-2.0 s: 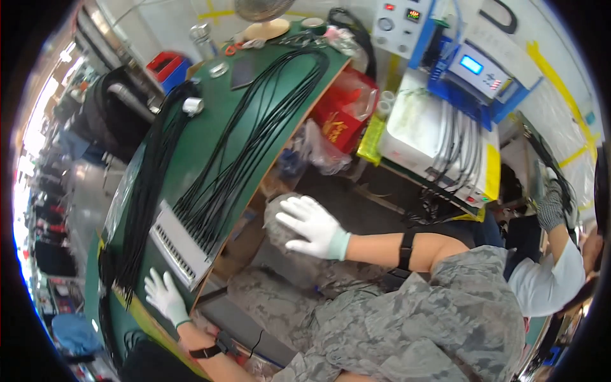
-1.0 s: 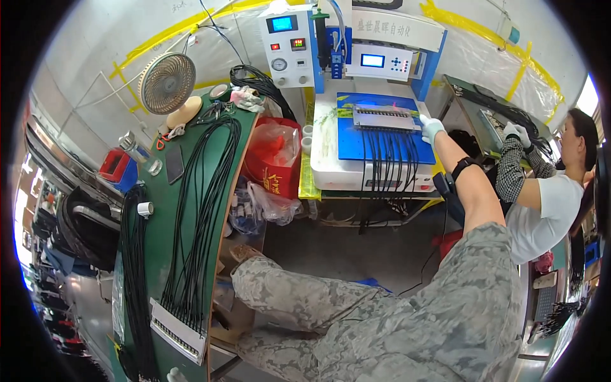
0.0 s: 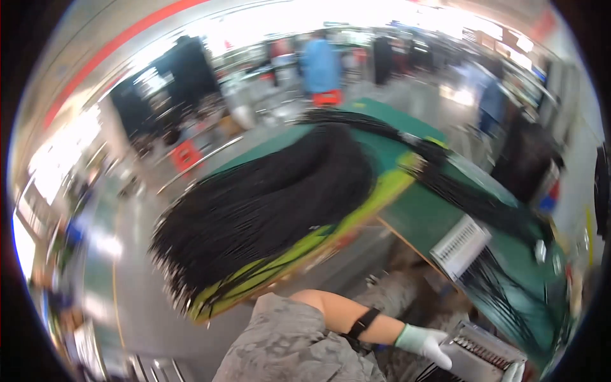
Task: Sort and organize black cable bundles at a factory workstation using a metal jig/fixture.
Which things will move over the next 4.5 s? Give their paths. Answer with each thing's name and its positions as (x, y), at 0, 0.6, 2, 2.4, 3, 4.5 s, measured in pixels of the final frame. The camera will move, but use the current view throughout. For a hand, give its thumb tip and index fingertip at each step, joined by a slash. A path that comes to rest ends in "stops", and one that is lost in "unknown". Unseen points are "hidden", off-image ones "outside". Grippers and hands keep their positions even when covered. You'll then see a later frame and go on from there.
hinged metal cable jig: (480, 355) (433, 276) (445, 237) (448, 239) (449, 278) (468, 239)
hinged metal cable jig: (460, 247) (470, 243) hidden hidden (487, 257) hidden
small set of black cables: (437, 375) hidden hidden hidden hidden (451, 303)
left hand: (440, 359)/(462, 343) (420, 288)/(427, 279) (447, 250)/(448, 247) (453, 249)/(452, 244) (432, 278)/(434, 275) (457, 223)/(458, 226)
right hand: (509, 360)/(512, 355) (484, 226)/(485, 219) (480, 215)/(485, 213) (500, 204)/(501, 205) (509, 244)/(514, 237) unknown

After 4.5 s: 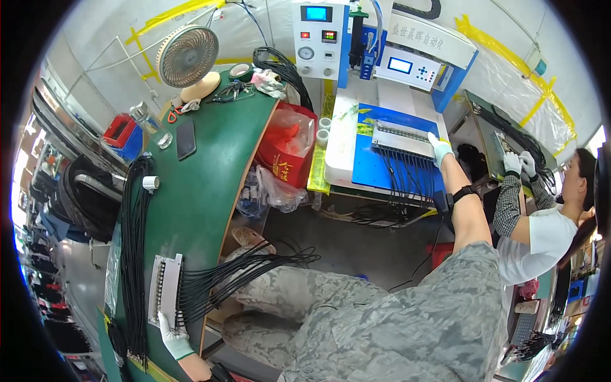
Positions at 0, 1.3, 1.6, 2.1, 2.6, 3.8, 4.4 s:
hinged metal cable jig: (166, 290) (162, 291) (168, 282) (178, 276) (188, 264) (191, 271) (190, 272)
small set of black cables: (229, 275) (231, 274) (233, 267) (216, 275) (214, 270) (214, 284) (226, 278)
small set of black cables: (409, 183) (394, 188) stops
left hand: (159, 313)/(161, 305) (155, 315)/(157, 307) (163, 306)/(166, 300) (189, 308)/(165, 310) (196, 308)/(176, 312) (206, 323)/(177, 316) (207, 326)/(174, 317)
right hand: (428, 132)/(431, 136) (445, 197)/(445, 173) (449, 182)/(452, 165) (249, 198)/(249, 198) (186, 236)/(197, 232) (234, 296)/(223, 296) (248, 288)/(254, 298)

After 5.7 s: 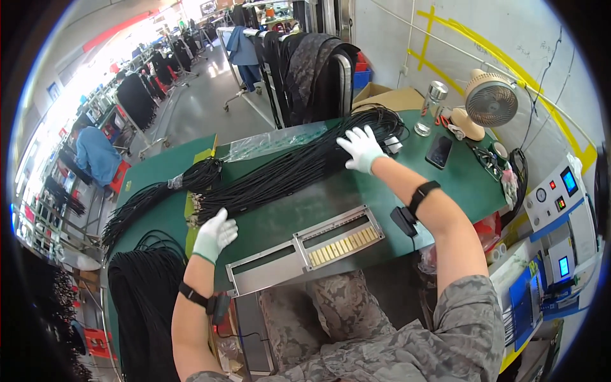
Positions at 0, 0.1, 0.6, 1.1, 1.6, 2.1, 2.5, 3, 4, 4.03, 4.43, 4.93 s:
hinged metal cable jig: (339, 239) (339, 239) (329, 237) (323, 232) (317, 235) (321, 234) (321, 234) (321, 234) (315, 237) (315, 237) (313, 235) (343, 226)
long looped black cable bundle: (296, 170) (290, 173) (279, 175) (287, 172) (307, 168) (286, 175) (276, 175) stops
small roll of clear wrapping film: (393, 145) (393, 145) (393, 145) (393, 145) (393, 145) (376, 164) (389, 173) (418, 185) (402, 212) (402, 212) (395, 226) (389, 204)
left hand: (218, 210)/(228, 217) (229, 228)/(230, 228) (261, 273)/(258, 261) (222, 218)/(224, 183) (224, 213)/(226, 202) (206, 208)/(212, 175) (323, 189)/(319, 151) (317, 178)/(305, 138) (301, 265)/(298, 233) (301, 265)/(298, 234) (296, 262)/(295, 231) (340, 229)/(339, 209)
right hand: (349, 161)/(339, 138) (348, 178)/(342, 151) (351, 244)/(345, 214) (344, 235)/(339, 208) (347, 231)/(345, 207) (377, 172)/(382, 149) (393, 171)/(393, 152) (430, 183)/(420, 174) (436, 160)/(449, 141) (435, 160)/(449, 142) (406, 230)/(405, 203) (420, 193)/(395, 194)

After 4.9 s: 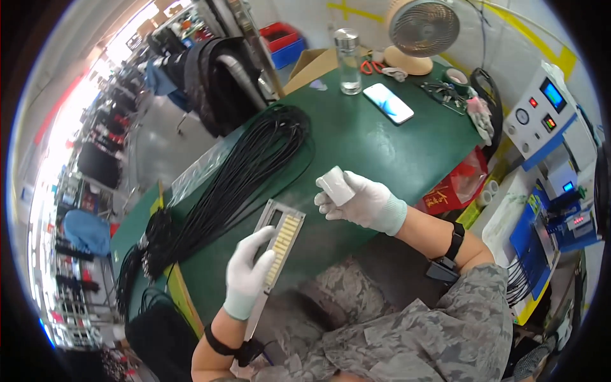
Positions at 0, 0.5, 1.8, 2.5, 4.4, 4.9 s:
long looped black cable bundle: (224, 191) (224, 191) (224, 191) (224, 191) (227, 209) (241, 201)
small roll of clear wrapping film: (336, 186) (325, 234) (328, 129) (274, 132) (316, 178) (307, 177)
left hand: (269, 250)/(263, 228) (322, 265)/(311, 257) (286, 194)/(290, 196) (273, 163)/(278, 158) (297, 171)/(288, 152) (275, 154)/(280, 151)
right hand: (347, 179)/(321, 188) (329, 264)/(315, 231) (311, 155)/(303, 140) (265, 144)/(263, 138) (304, 193)/(306, 191) (308, 176)/(299, 169)

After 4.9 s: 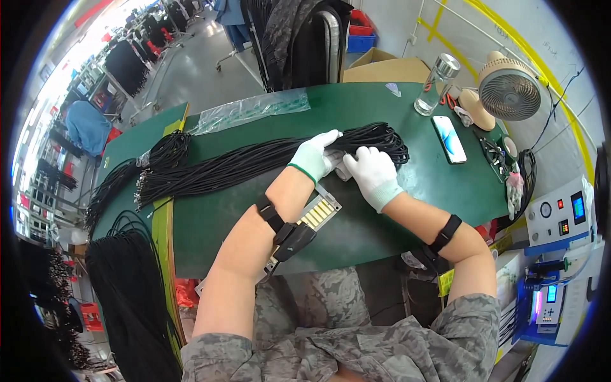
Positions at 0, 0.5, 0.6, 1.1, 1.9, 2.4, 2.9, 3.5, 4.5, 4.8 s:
long looped black cable bundle: (267, 160) (259, 161) (259, 162) (256, 168) (264, 159) (271, 160) (266, 160) (268, 160) (274, 160) (269, 161)
small roll of clear wrapping film: (344, 168) (344, 128) (353, 123) (323, 126) (340, 103) (341, 147) (336, 163) (342, 170) (341, 140) (336, 167)
left hand: (333, 132)/(338, 132) (324, 133)/(328, 134) (321, 134)/(325, 134) (332, 162)/(335, 161) (330, 163)/(323, 161) (343, 149)/(341, 145) (342, 170)/(350, 154) (323, 129)/(344, 135) (345, 157)/(348, 140) (336, 164)/(332, 159)
right hand: (357, 170)/(352, 159) (347, 139)/(347, 122) (348, 135)/(353, 116) (321, 136)/(322, 122) (335, 119)/(341, 90) (339, 150)/(340, 143) (357, 182)/(350, 151) (354, 174)/(349, 158) (341, 143)/(336, 132) (340, 159)/(345, 141)

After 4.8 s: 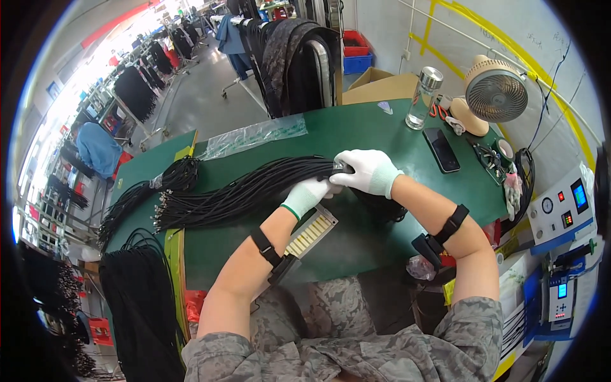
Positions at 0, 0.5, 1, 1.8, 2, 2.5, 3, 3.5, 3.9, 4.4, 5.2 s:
hinged metal cable jig: (307, 233) (307, 233) (307, 233) (307, 233) (307, 233) (307, 233) (310, 227) (248, 213) (256, 203) (248, 218) (248, 218)
long looped black cable bundle: (272, 183) (260, 183) (260, 183) (261, 225) (208, 206) (144, 198) (135, 204) stops
small roll of clear wrapping film: (334, 186) (322, 186) (376, 133) stops
left hand: (334, 183)/(331, 179) (323, 178)/(336, 174) (255, 191)/(263, 179) (178, 214)/(200, 197) (111, 188)/(131, 176) (189, 296)/(184, 273) (247, 273)/(243, 262) (267, 293)/(252, 276) (237, 336)/(224, 322) (121, 283)/(119, 285) (106, 273)/(110, 269)
right hand: (336, 178)/(340, 162) (331, 160)/(328, 144) (371, 128)/(373, 112) (414, 221)/(400, 184) (387, 205)/(374, 168) (195, 214)/(185, 191) (323, 247)/(308, 217) (285, 207)/(275, 187) (283, 199)/(275, 183) (281, 211)/(274, 200) (282, 208)/(279, 205)

